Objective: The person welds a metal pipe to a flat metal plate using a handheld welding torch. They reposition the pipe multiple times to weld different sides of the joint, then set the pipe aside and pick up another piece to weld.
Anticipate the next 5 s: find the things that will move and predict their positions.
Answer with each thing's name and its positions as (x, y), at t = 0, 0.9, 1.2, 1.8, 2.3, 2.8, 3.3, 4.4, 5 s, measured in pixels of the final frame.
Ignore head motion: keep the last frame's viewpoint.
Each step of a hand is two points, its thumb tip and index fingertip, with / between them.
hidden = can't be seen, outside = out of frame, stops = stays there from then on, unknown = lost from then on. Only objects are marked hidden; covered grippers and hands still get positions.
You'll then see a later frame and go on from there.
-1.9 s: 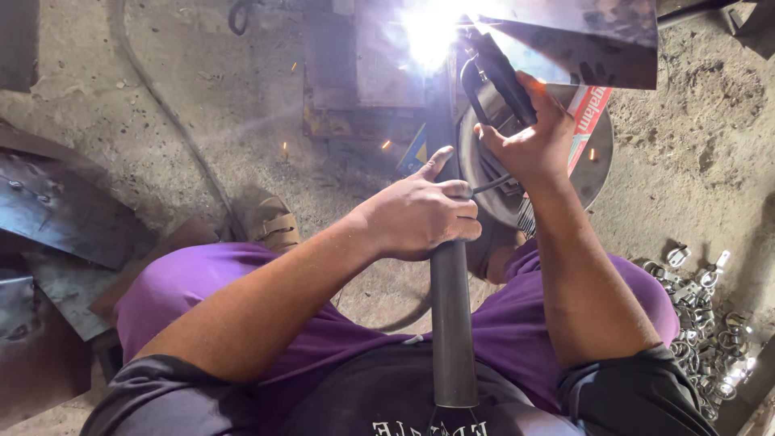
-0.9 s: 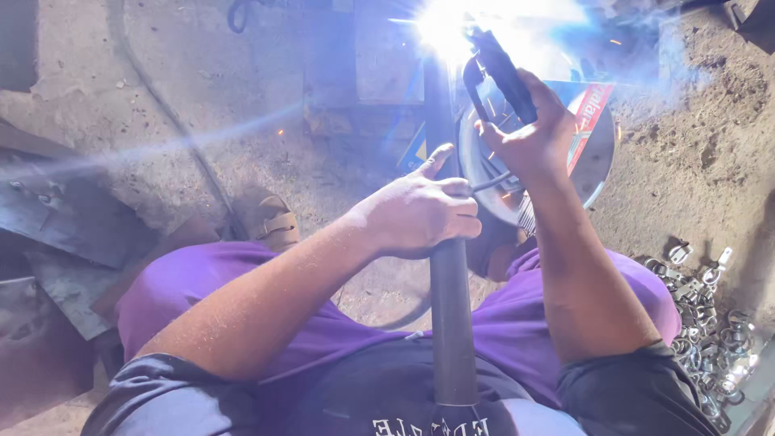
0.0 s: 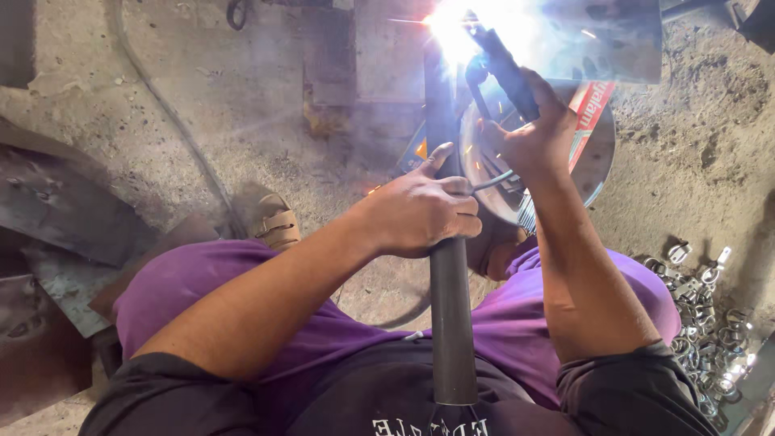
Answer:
black welding electrode holder: (504, 73) (504, 74) (511, 78) (511, 81) (511, 82) (511, 84) (512, 84) (659, 105) outside
hoe with pipe handle and dark blade: (441, 128) (441, 130) (441, 130) (442, 133) (442, 134) (442, 132) (442, 133) (364, 15) outside
left hand: (456, 231)/(461, 239) (461, 238)/(456, 240) (461, 235)/(458, 239) (460, 238)/(456, 240) (462, 237)/(459, 241) (460, 237)/(460, 240) (461, 236)/(460, 239) outside outside
right hand: (482, 120)/(516, 69) (489, 128)/(528, 74) (493, 128)/(532, 76) (489, 127)/(526, 73) (492, 130)/(529, 75) (491, 134)/(528, 79) (493, 133)/(527, 78) (675, 155)/(667, 107) outside

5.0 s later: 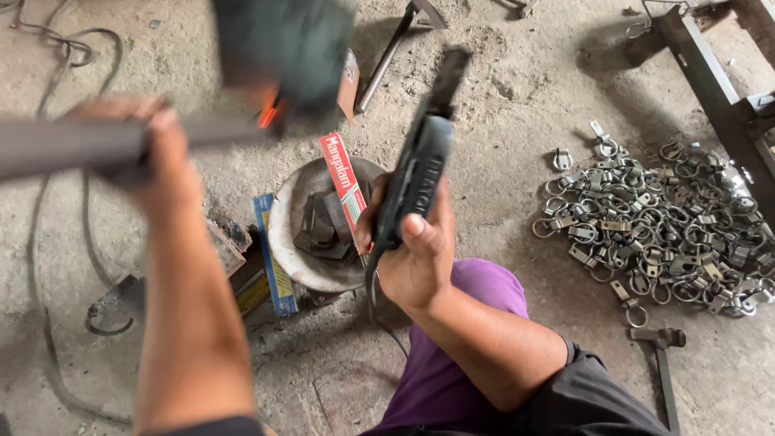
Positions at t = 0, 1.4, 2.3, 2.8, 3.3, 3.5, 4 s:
black welding electrode holder: (421, 163) (347, 196) hidden hidden hidden hidden (293, 225)
hoe with pipe handle and dark blade: (194, 133) hidden hidden hidden hidden hidden (424, 91)
left hand: (170, 117)/(124, 110) outside outside outside outside outside outside
right hand: (408, 220)/(404, 165) (327, 176)/(333, 181) unknown

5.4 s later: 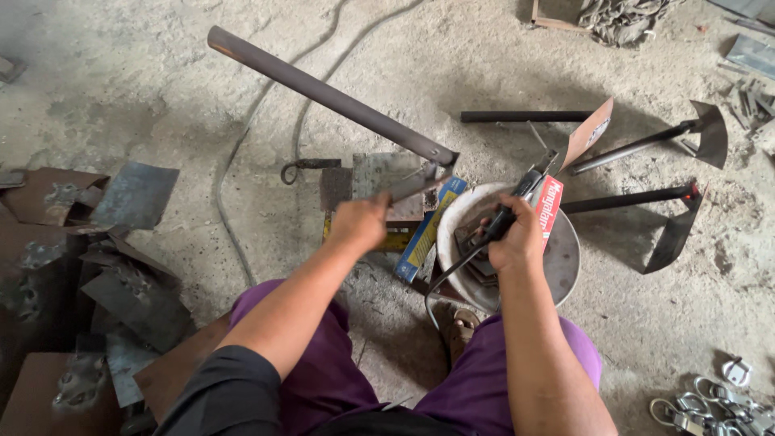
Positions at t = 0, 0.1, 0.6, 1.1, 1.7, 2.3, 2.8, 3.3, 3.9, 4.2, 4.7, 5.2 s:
black welding electrode holder: (518, 197) (525, 200) (523, 199) (542, 200) (538, 194) (504, 199) (492, 205) (446, 214) (421, 212) (420, 202) (410, 191) (403, 193)
hoe with pipe handle and rusty blade: (381, 133) (380, 134) (378, 136) (403, 120) (403, 133) (361, 119) (357, 144) (360, 162) (357, 163) (359, 162) (350, 160) (345, 168)
left hand: (383, 207)/(386, 197) (371, 195)/(369, 183) (366, 188)/(354, 183) (358, 185)/(359, 175) (361, 210)/(365, 199) (378, 204)/(379, 191) (405, 237)/(395, 191) (373, 173)/(346, 137) (379, 167)/(357, 145) (380, 167)/(358, 141) (370, 169)/(347, 145) (365, 181)/(349, 163)
right hand: (509, 197)/(504, 200) (516, 199)/(512, 201) (511, 201)/(508, 203) (532, 201)/(530, 203) (527, 197)/(524, 198) (491, 202)/(491, 201) (475, 209)/(483, 209) (433, 214)/(439, 214) (399, 213)/(433, 205) (389, 202)/(434, 194) (378, 195)/(425, 188) (371, 205)/(415, 183)

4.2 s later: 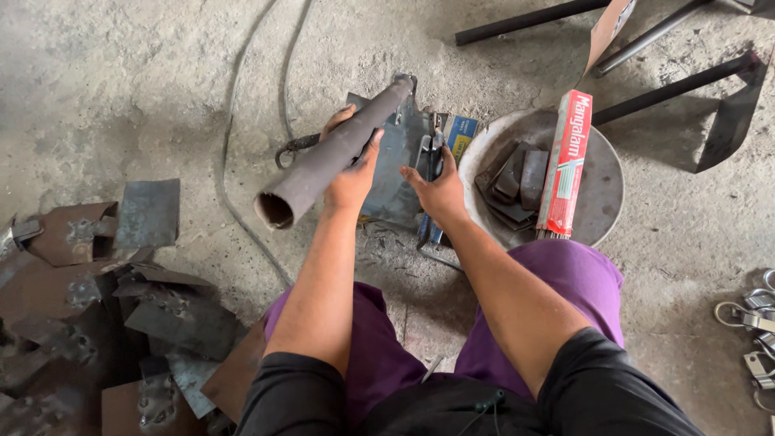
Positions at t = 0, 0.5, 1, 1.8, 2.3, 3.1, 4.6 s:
black welding electrode holder: (432, 157) (420, 147) (412, 151) (412, 152) stops
hoe with pipe handle and rusty blade: (357, 133) (347, 134) (344, 143) stops
left hand: (380, 133)/(349, 111) (370, 138)/(339, 118) (369, 151)/(347, 136) (368, 151)/(345, 124) (361, 151)/(342, 128) (360, 151)/(336, 125) (354, 153)/(342, 132)
right hand: (399, 166)/(447, 144) (386, 161)/(435, 139) (381, 173)/(422, 136) (382, 175)/(412, 149) (379, 176)/(416, 143) stops

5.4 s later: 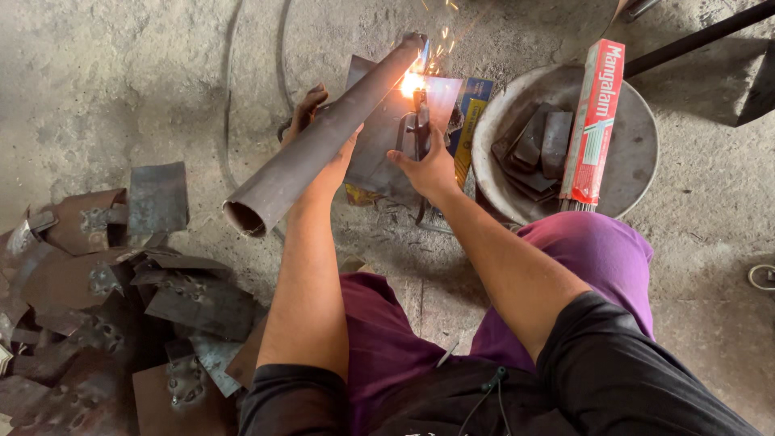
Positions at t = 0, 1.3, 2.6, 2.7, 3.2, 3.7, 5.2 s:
hoe with pipe handle and rusty blade: (351, 113) (461, 85) (470, 83) (463, 77) stops
left hand: (359, 125)/(326, 95) (491, 106)/(482, 64) (521, 105)/(503, 52) (524, 111)/(508, 59) (538, 123)/(495, 48) (542, 129)/(496, 51) (529, 127)/(487, 55)
right hand: (386, 153)/(435, 118) (432, 168)/(424, 135) (444, 151)/(432, 123) (443, 150)/(433, 121) (444, 145)/(435, 117) (445, 145)/(435, 122) (443, 143)/(444, 115)

